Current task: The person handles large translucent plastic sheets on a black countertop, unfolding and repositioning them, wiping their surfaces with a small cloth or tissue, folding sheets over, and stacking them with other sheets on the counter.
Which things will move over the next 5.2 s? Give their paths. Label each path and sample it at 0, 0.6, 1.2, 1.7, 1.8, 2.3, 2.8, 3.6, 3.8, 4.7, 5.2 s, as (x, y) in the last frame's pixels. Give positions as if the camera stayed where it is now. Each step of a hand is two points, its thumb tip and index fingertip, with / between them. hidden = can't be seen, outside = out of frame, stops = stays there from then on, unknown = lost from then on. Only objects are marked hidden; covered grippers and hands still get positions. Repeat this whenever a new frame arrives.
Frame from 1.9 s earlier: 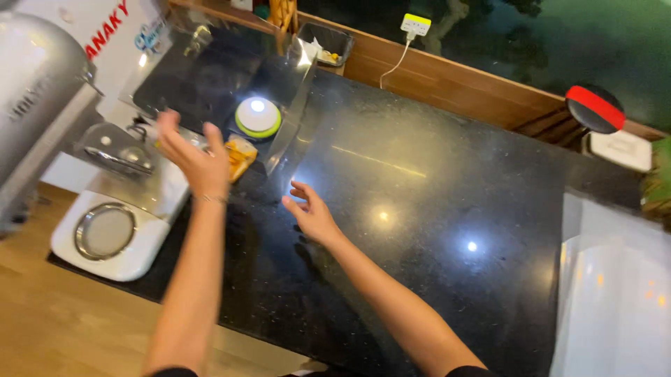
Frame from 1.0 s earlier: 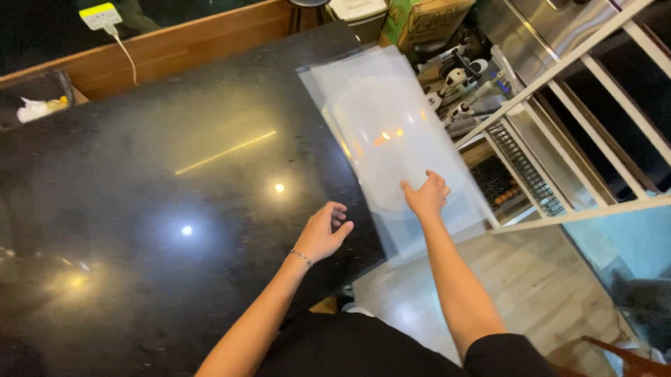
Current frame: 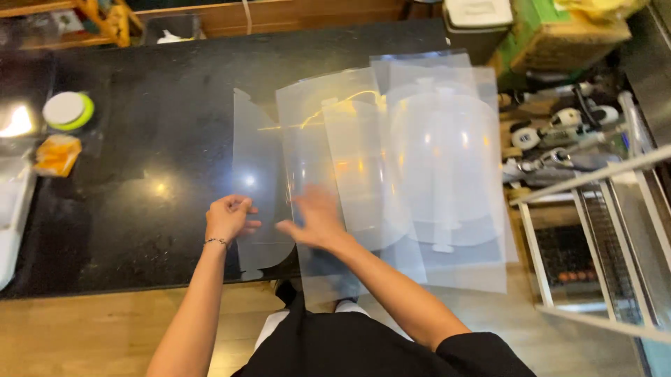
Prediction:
translucent plastic box blank with rounded flaps: (335, 183) (298, 164) (250, 150) (238, 152) (251, 166) (278, 188) (278, 191) (281, 194) (280, 198) (274, 190) (269, 179)
left hand: (248, 200)/(251, 202) (192, 196)/(196, 195) (192, 101)/(161, 78) (277, 188)/(263, 157) (285, 199)/(273, 166) (250, 158)/(238, 143) (229, 104)/(225, 88) (261, 98)/(231, 76) (248, 98)/(228, 77) (277, 245)/(256, 201) (270, 234)/(246, 190)
right hand: (290, 224)/(296, 198) (386, 132)/(386, 136) (314, 217)/(310, 219) (256, 215)/(258, 234) (259, 188)/(257, 209) (318, 110)/(344, 104) (319, 103)/(319, 80) (281, 107)/(310, 80) (296, 102)/(320, 76) (357, 177)/(386, 176) (354, 164)/(389, 160)

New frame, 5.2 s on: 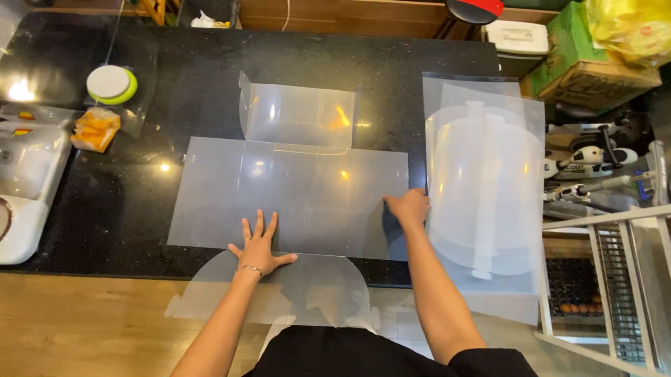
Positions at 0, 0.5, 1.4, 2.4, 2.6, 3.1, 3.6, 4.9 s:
translucent plastic box blank with rounded flaps: (294, 199) (291, 198) (284, 188) (287, 179) (286, 179) (282, 175) (278, 174) (284, 178)
left hand: (296, 263)/(274, 214) (297, 262)/(274, 213) (301, 242)/(271, 204) (301, 234)/(274, 197) (303, 235)/(276, 195) (305, 226)/(273, 194) (304, 224)/(271, 192) (180, 210)/(158, 231)
right hand: (385, 197)/(420, 196) (388, 184)/(413, 187) (379, 202)/(410, 196) (314, 182)/(339, 146) (300, 173)/(332, 139) (305, 176)/(333, 143) (330, 239)/(349, 201) (342, 210)/(350, 207)

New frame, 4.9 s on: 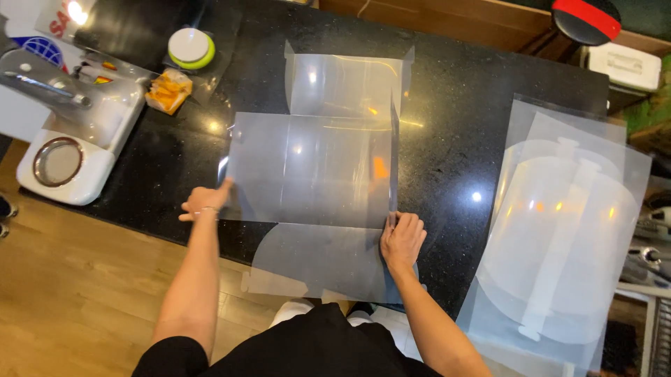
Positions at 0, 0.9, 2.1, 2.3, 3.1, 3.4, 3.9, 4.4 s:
translucent plastic box blank with rounded flaps: (335, 171) (339, 166) (352, 154) (353, 153) (345, 155) (343, 149) (344, 143) (345, 144)
left hand: (231, 181)/(206, 196) (335, 156)/(303, 117) (322, 194)/(293, 145) (286, 215)/(261, 200) (273, 253)/(283, 221) (305, 257)/(289, 222) (306, 235)/(292, 202) (317, 255)/(293, 198)
right hand: (389, 217)/(397, 216) (392, 214)/(398, 212) (399, 201)/(413, 197) (412, 235)/(441, 226) (394, 257)/(399, 248) (362, 259)/(379, 245) (373, 236)/(386, 231) (378, 239)/(394, 216)

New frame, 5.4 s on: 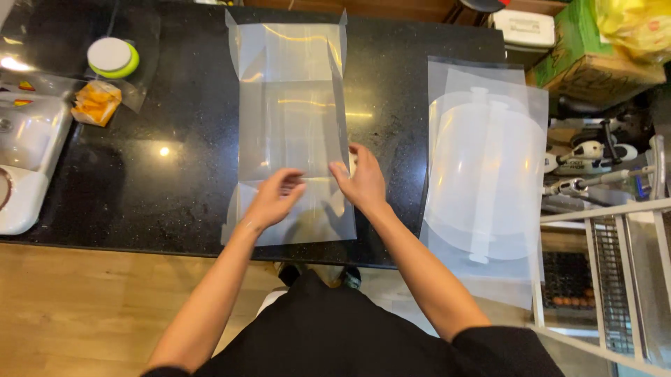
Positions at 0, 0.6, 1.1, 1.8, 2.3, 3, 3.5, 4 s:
translucent plastic box blank with rounded flaps: (291, 133) (283, 139) (285, 137) (285, 137) (285, 137) (291, 142) stops
left hand: (300, 185)/(298, 172) (364, 170)/(356, 167) (361, 172)/(355, 166) (358, 175)/(353, 169) (357, 171)/(352, 170) (345, 175)/(337, 173) (342, 186)/(341, 180) (346, 172)/(348, 169)
right hand: (335, 165)/(352, 146) (369, 161)/(357, 163) (367, 160)/(354, 163) (365, 162)/(353, 163) (364, 162)/(353, 159) (362, 167)/(369, 178) (360, 161)/(362, 178) (377, 158)/(379, 170)

